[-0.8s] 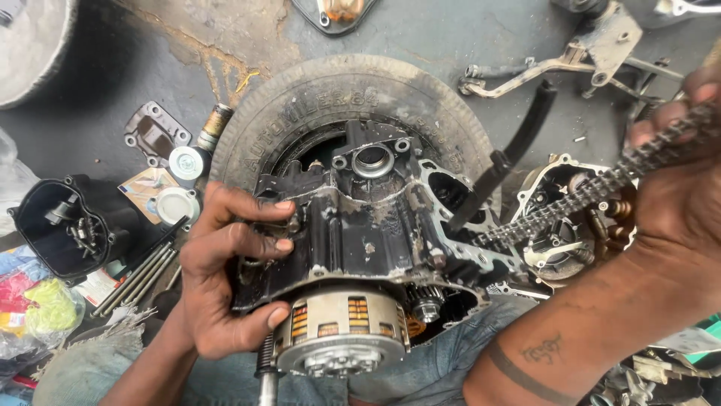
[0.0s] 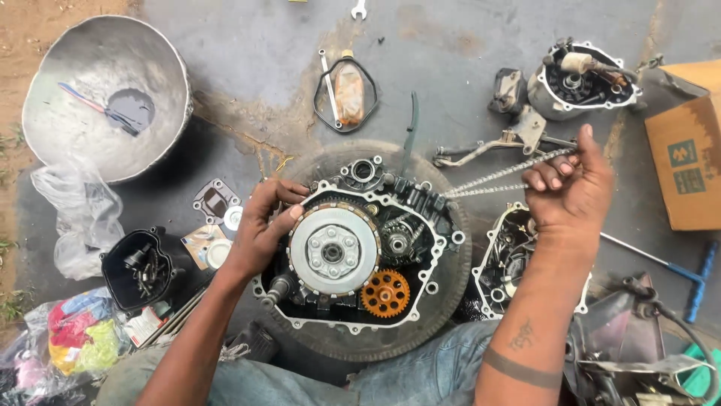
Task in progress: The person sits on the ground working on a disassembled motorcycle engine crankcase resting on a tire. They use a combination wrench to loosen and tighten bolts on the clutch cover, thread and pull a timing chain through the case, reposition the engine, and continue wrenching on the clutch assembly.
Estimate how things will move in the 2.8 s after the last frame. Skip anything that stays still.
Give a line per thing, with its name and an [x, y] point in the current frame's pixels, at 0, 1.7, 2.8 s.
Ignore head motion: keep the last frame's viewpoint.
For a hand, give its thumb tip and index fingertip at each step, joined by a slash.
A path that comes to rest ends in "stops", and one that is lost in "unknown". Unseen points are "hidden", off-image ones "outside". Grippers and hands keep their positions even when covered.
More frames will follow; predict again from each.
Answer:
motorcycle engine crankcase with clutch: [358, 248] [346, 208] [368, 228]
metal timing chain: [513, 176] [483, 199] hidden
left hand: [296, 208]/[294, 204] [297, 179]/[296, 166] [331, 219]/[341, 175]
right hand: [590, 127]/[581, 166] outside [469, 228]/[447, 191]

